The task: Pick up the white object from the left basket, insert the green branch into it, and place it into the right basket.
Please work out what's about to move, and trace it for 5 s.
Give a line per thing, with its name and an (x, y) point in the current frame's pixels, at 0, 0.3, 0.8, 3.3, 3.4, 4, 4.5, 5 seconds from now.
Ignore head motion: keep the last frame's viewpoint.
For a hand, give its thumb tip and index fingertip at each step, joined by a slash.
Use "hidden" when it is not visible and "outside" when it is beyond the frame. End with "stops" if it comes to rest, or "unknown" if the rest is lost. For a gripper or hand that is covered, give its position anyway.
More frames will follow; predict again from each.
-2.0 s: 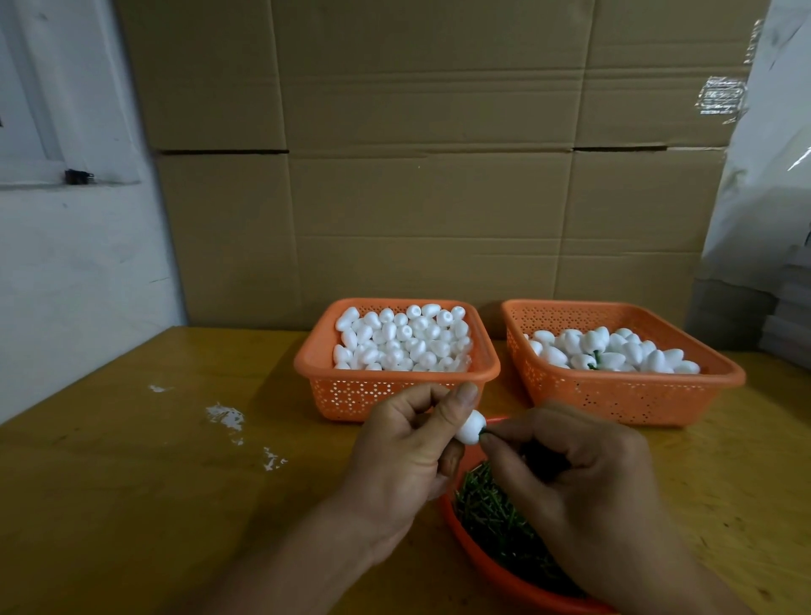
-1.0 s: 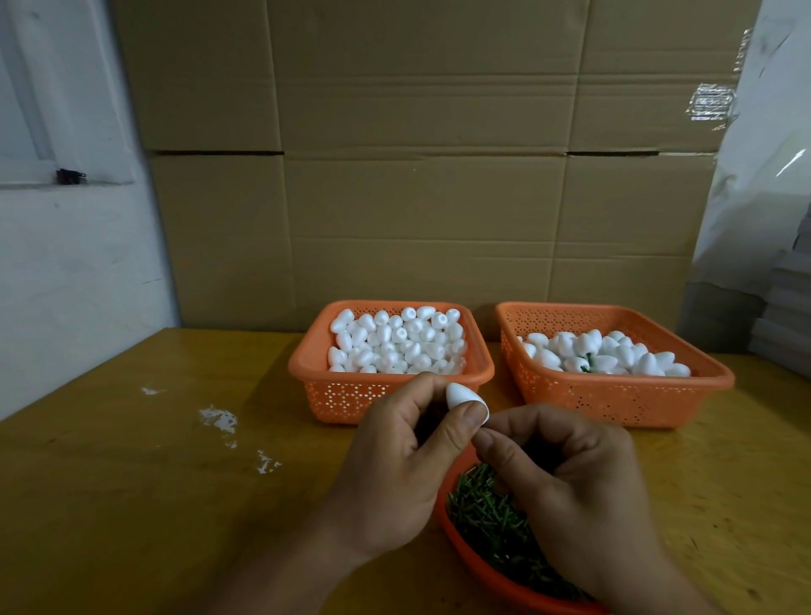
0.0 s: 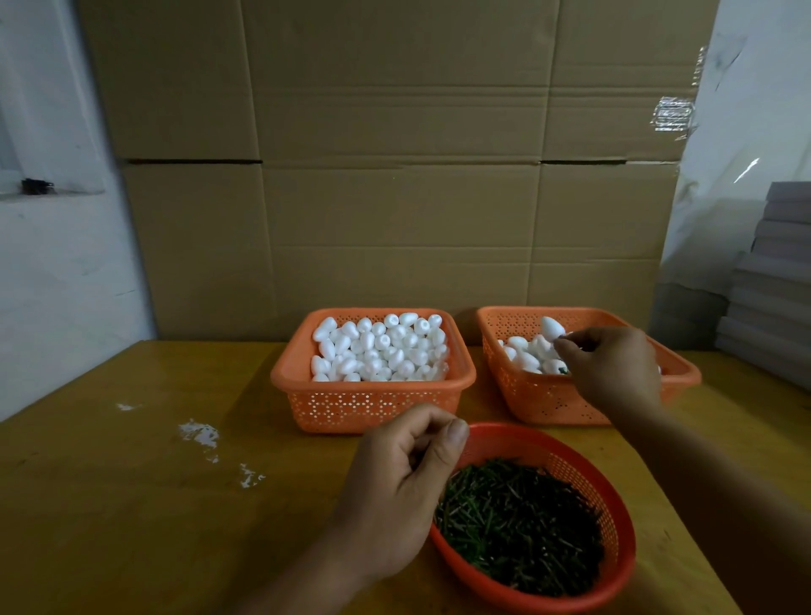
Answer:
white foam egg: (551, 328) (570, 336) hidden hidden hidden hidden hidden hidden
white foam egg: hidden hidden hidden hidden hidden (429, 348) (466, 425) (448, 405)
left hand: (466, 427)/(475, 449) (470, 430)/(476, 453) (477, 441)/(459, 469) unknown
right hand: (560, 336)/(557, 343) (566, 349)/(579, 366) (563, 351)/(580, 364) (468, 455)/(480, 469) (468, 458)/(480, 468) (478, 488)/(482, 487) (462, 529)/(461, 486) (467, 464)/(457, 452)

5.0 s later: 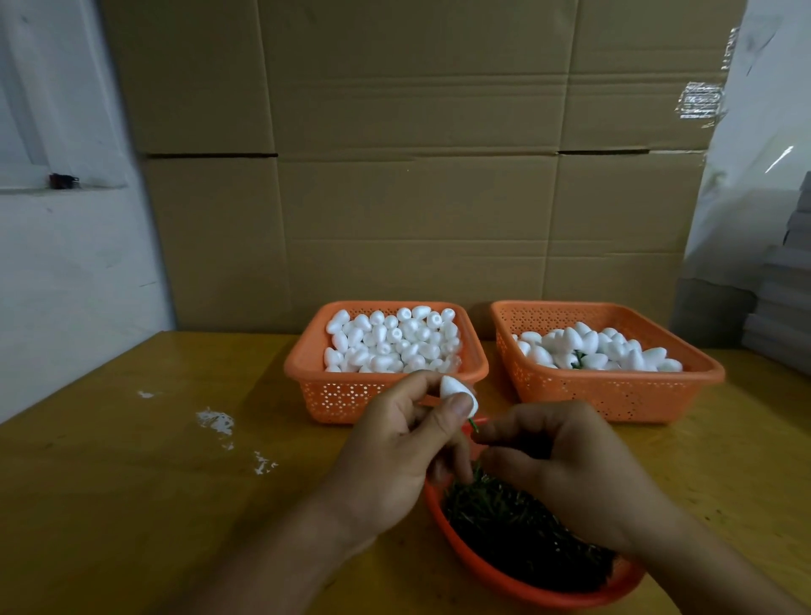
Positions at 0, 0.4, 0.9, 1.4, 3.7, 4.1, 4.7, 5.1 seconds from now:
white foam egg: (459, 396) (461, 392) (458, 395) (500, 372) hidden hidden hidden hidden
left hand: (470, 400)/(478, 408) (482, 403)/(483, 408) (486, 403)/(477, 424) (482, 412)/(474, 369) (363, 384)/(355, 377) (379, 383)/(381, 381) (405, 373)/(404, 378) (421, 368)/(419, 362)
right hand: (478, 456)/(467, 444) (477, 431)/(465, 442) (461, 427)/(465, 457) (497, 395)/(498, 417) (509, 440)/(511, 453) (502, 449)/(501, 455) (496, 456)/(494, 457) (494, 454)/(495, 457)

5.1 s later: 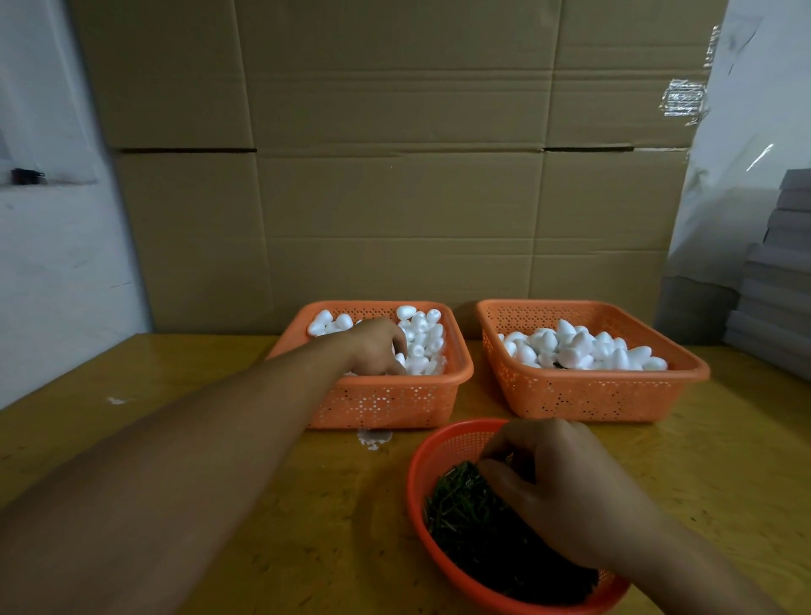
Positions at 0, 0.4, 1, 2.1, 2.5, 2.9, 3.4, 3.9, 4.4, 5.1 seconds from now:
white foam egg: hidden (417, 316) (436, 376) (451, 403) (436, 401) (443, 410) (446, 419) (456, 409) (451, 399) (463, 389)
left hand: (405, 369)/(403, 363) (416, 301)/(428, 312) (436, 368)/(450, 369) (440, 390)/(467, 395) (428, 373)/(460, 409) (434, 372)/(463, 417) (445, 376)/(461, 434) (474, 392)/(473, 435) (476, 393)/(478, 434) (457, 380)/(472, 424)
right hand: (477, 460)/(479, 462) (478, 464)/(485, 474) (462, 499)/(486, 498) (486, 444)/(475, 455) (488, 419)/(490, 420) (488, 425)/(500, 431) (470, 438)/(471, 441) (470, 436)/(468, 451) (465, 436)/(456, 443) (468, 419)/(464, 434)

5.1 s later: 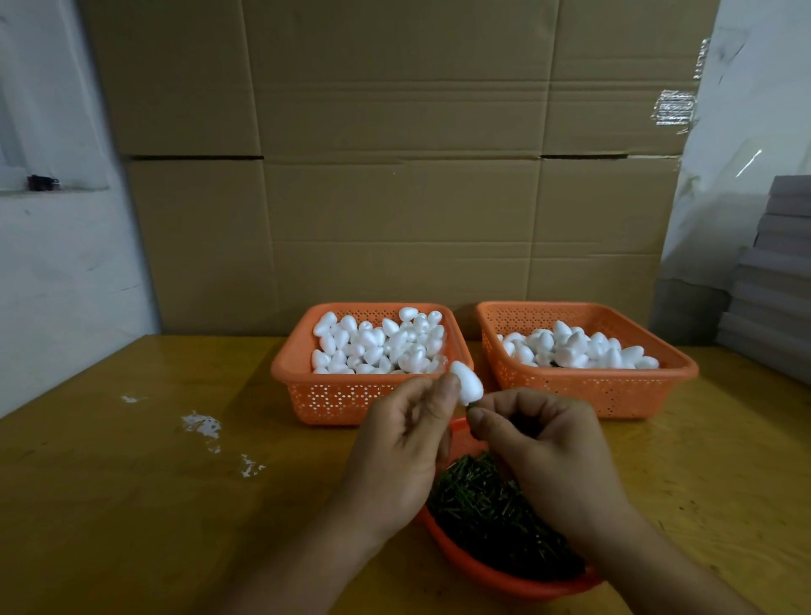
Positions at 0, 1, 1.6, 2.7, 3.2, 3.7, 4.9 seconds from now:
white foam egg: (465, 383) (578, 329) stops
white foam egg: hidden hidden hidden hidden hidden (394, 323) (451, 401)
short green stem: (470, 406) hidden (584, 340) stops
left hand: (459, 375)/(473, 417) (457, 391)/(465, 425) (415, 352)/(405, 385) (360, 381)/(361, 360) (361, 376)/(364, 355) (389, 333)/(397, 317) (451, 396)/(470, 389)
right hand: (469, 412)/(466, 425) (596, 333)/(591, 337) (507, 429)/(480, 422) (481, 448)/(473, 445) (478, 454)/(471, 450) (479, 463)/(470, 456) (465, 509)/(463, 503)

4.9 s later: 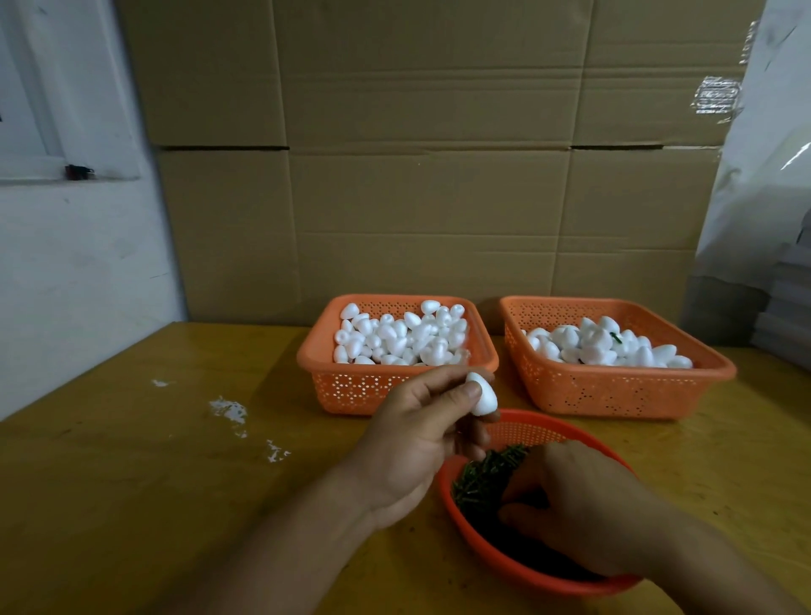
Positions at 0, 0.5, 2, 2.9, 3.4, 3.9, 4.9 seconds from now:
white foam egg: (480, 394) (469, 395) (482, 412) (486, 385) (516, 368) (641, 330) hidden
left hand: (481, 390)/(499, 383) (473, 368)/(480, 395) (500, 391)/(483, 403) (495, 382)/(506, 400) (494, 384)/(504, 379) (495, 401)/(507, 415) (489, 392)/(487, 454)
right hand: (491, 503)/(488, 498) (520, 396)/(533, 423) (495, 430)/(492, 439) (489, 416)/(483, 424) (522, 396)/(522, 401) (644, 333)/(646, 365) (630, 334)/(623, 359)

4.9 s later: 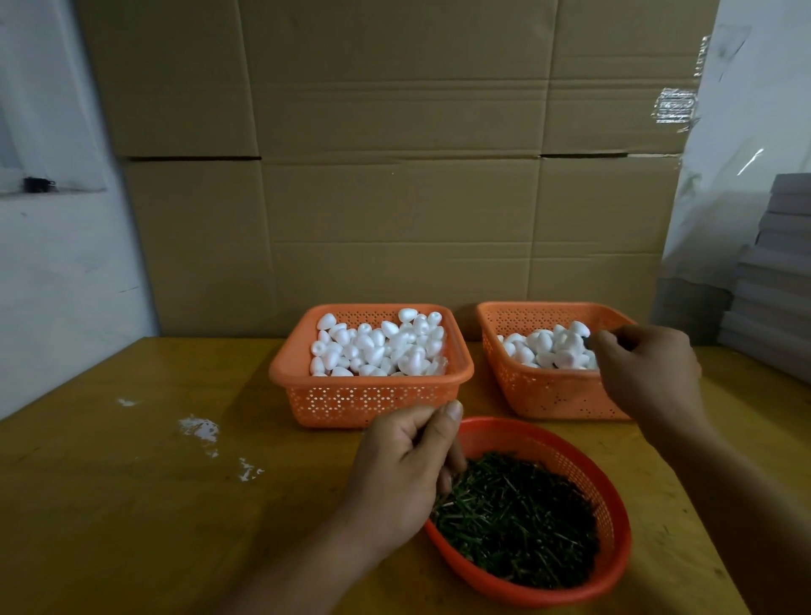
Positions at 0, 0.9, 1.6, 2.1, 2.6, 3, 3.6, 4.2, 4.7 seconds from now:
white foam egg: hidden hidden hidden (412, 348) (446, 412) (455, 411) (444, 414) stops
left hand: (458, 402)/(458, 465) (371, 378)/(370, 365) (367, 373)/(375, 355) (416, 345)/(430, 320) (456, 436)/(470, 400) (471, 417)/(475, 410) (439, 394)/(456, 412) (443, 386)/(455, 416) (449, 388)/(458, 420)
right hand: (598, 338)/(593, 363) (502, 454)/(471, 459) (488, 477)/(463, 466) (463, 501)/(486, 509) (478, 515)/(468, 502) (481, 485)/(492, 493) (488, 445)/(529, 486) (473, 442)/(476, 438) (467, 441)/(468, 437)

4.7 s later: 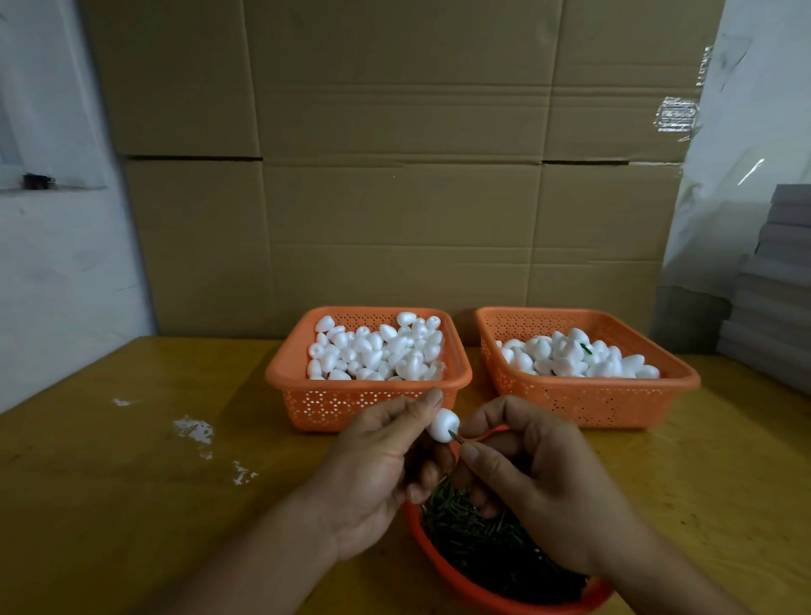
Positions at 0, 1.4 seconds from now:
left hand: (446, 394)/(455, 427) (455, 408)/(456, 421)

